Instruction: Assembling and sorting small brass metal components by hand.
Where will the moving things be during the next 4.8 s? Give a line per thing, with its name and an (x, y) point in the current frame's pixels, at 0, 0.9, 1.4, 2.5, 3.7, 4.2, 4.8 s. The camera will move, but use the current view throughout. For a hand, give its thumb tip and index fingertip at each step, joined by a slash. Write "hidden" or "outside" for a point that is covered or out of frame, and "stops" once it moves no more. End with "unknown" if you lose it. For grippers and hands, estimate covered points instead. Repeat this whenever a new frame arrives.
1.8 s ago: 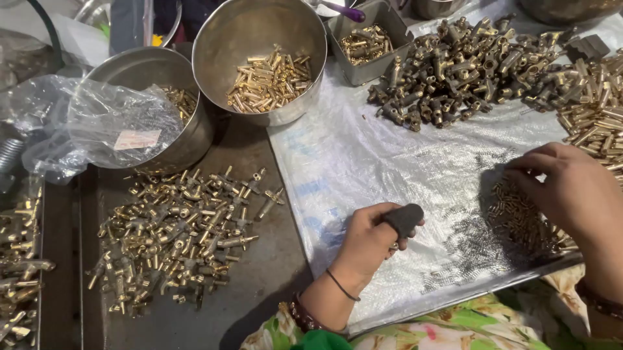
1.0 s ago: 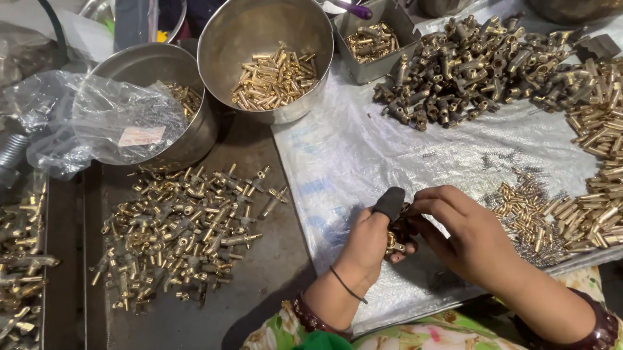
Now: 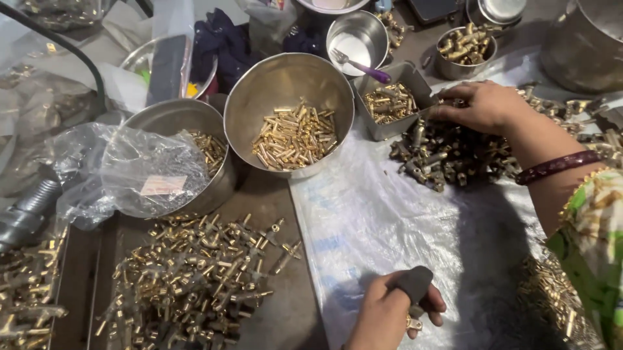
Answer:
first bunch of brass valve bodies: (414, 319) (409, 312) (409, 313) (399, 300) (413, 296) (421, 296) (420, 294)
heap of dark brass valve bodies: (472, 141) (478, 188) stops
left hand: (423, 270)/(435, 300) (413, 276)/(429, 286) (418, 273)/(431, 287) (401, 272)/(408, 246) (427, 288)/(437, 276) (438, 309)/(448, 299) (432, 309)/(440, 282)
right hand: (435, 115)/(445, 98) (552, 169)/(549, 162) (527, 181)/(500, 173) (433, 264)/(420, 241) (434, 268)/(421, 244) (437, 267)/(421, 244) (449, 294)/(443, 279)

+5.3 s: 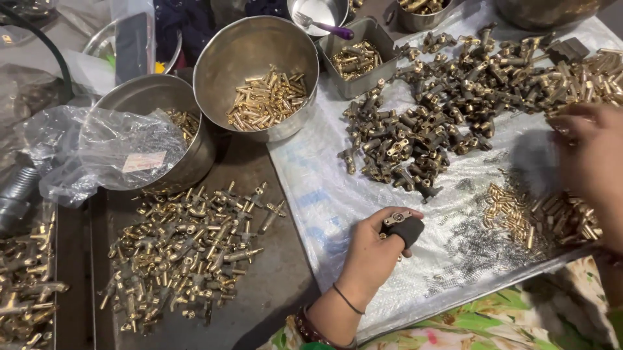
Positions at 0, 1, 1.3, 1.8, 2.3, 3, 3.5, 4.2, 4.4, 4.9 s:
first bunch of brass valve bodies: (395, 222) (401, 226) (408, 232) (399, 248) (391, 240) (393, 239) (391, 232) (395, 228) (393, 217) (399, 227)
left hand: (410, 232)/(421, 219) (413, 238)/(415, 222) (423, 241)/(419, 222) (410, 230)/(424, 227) (393, 205)/(409, 224) (392, 205)/(405, 220) (406, 222)/(413, 223) (408, 231)/(397, 178) (415, 222)/(414, 209) (417, 232)/(415, 213)
right hand: (552, 138)/(552, 121) (448, 200)/(439, 190) (439, 218)/(430, 202) (479, 181)/(473, 157) (491, 189)/(494, 179) (415, 232)/(410, 216) (443, 186)/(448, 168) (442, 198)/(436, 192) (455, 219)/(444, 202) (443, 218)/(434, 204)

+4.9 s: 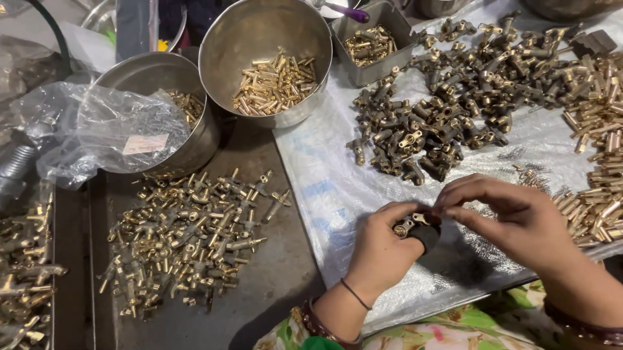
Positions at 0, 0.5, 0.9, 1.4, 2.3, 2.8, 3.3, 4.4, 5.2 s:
first bunch of brass valve bodies: (409, 225) (399, 216) (409, 224) (418, 228) (406, 250) (404, 237) (402, 240) hidden hidden
left hand: (428, 231)/(426, 212) (419, 223)/(426, 202) (431, 230)/(437, 220) (424, 243)/(429, 219) (419, 217)/(433, 221) (399, 194)/(421, 224) (400, 199)/(412, 210) (298, 203)/(286, 177) (391, 230)/(394, 205)
right hand: (456, 218)/(448, 203) (553, 138)/(574, 130) (578, 151)/(581, 151) (457, 209)/(443, 200) (521, 162)/(516, 150) (509, 169)/(515, 157) (429, 231)/(424, 213) (440, 177)/(457, 161) (528, 169)/(525, 152)

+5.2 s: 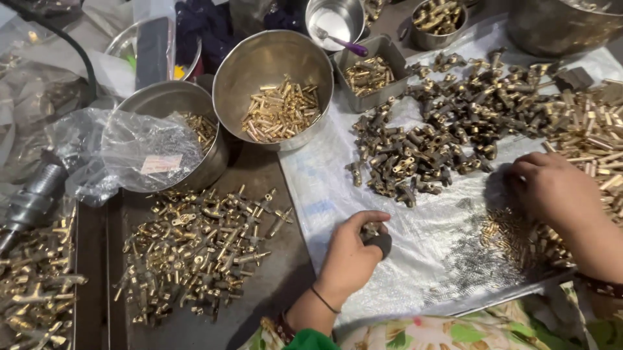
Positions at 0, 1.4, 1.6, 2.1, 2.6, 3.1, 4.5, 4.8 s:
second bunch of brass valve bodies: (371, 230) (435, 214) (441, 205) (458, 216) (454, 230) (441, 231) (444, 231) (433, 237)
brass valve stem: hidden hidden hidden (574, 146) (467, 220) hidden hidden hidden
left hand: (384, 243)/(387, 219) (446, 227)/(450, 214) (448, 222)/(459, 201) (468, 236)/(482, 217) (449, 249)/(460, 225) (442, 227)/(459, 226) (436, 209)/(456, 217) (425, 211)/(446, 228)
right hand: (517, 186)/(514, 169) (461, 203)/(460, 194) (513, 166)/(513, 150) (574, 152)/(571, 150) (484, 216)/(475, 208) (542, 183)/(539, 177) (469, 226)/(474, 212) (456, 234)/(458, 220)

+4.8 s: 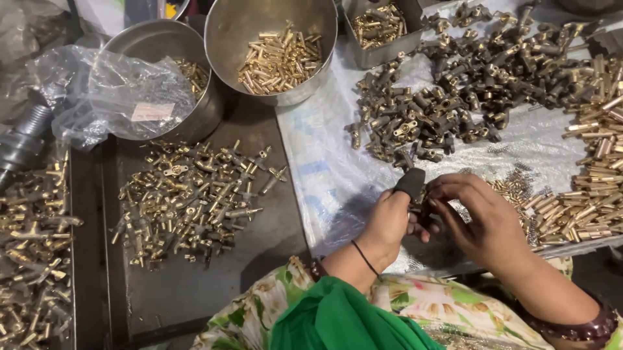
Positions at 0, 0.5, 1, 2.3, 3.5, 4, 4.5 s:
second bunch of brass valve bodies: (418, 206) (408, 214) (414, 213) (425, 224) (394, 199) (413, 210) (410, 205)
left hand: (412, 180)/(432, 198) (398, 186)/(419, 204) (407, 193)/(425, 205) (425, 193)/(444, 208) (405, 213)/(412, 186) (415, 230)/(425, 214) (408, 224)/(433, 208)
right hand: (438, 205)/(441, 192) (425, 214)/(424, 205) (431, 214)/(432, 201) (443, 208)/(433, 206) (463, 198)/(455, 185) (439, 204)/(433, 193) (598, 131)/(597, 118)

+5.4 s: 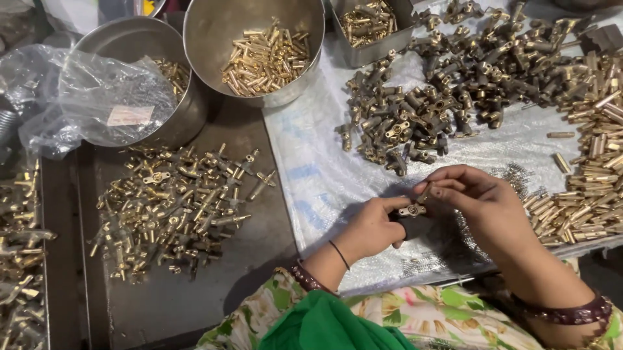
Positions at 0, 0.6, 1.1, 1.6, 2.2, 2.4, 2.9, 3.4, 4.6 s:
second bunch of brass valve bodies: (411, 211) (409, 206) (399, 204) (401, 203) (397, 204) (401, 201) (401, 207) (401, 202) (389, 225)
brass valve stem: (424, 193) (441, 169) (443, 153) (445, 136) (445, 136) (445, 136) (429, 165) (414, 192) hidden
left hand: (404, 232)/(418, 211) (405, 227)/(432, 212) (403, 223)/(421, 209) (400, 225)/(423, 209) (399, 221)/(413, 199) (399, 222)/(414, 198) (397, 226)/(423, 206) (399, 222)/(412, 201) (398, 207)/(412, 214)
right hand: (439, 191)/(432, 182) (455, 171)/(450, 164) (476, 151)/(471, 129) (451, 195)/(439, 183) (416, 203)/(413, 190) (422, 197)/(419, 189) (453, 148)/(462, 139) (425, 193)/(419, 184) (507, 188)/(504, 171)

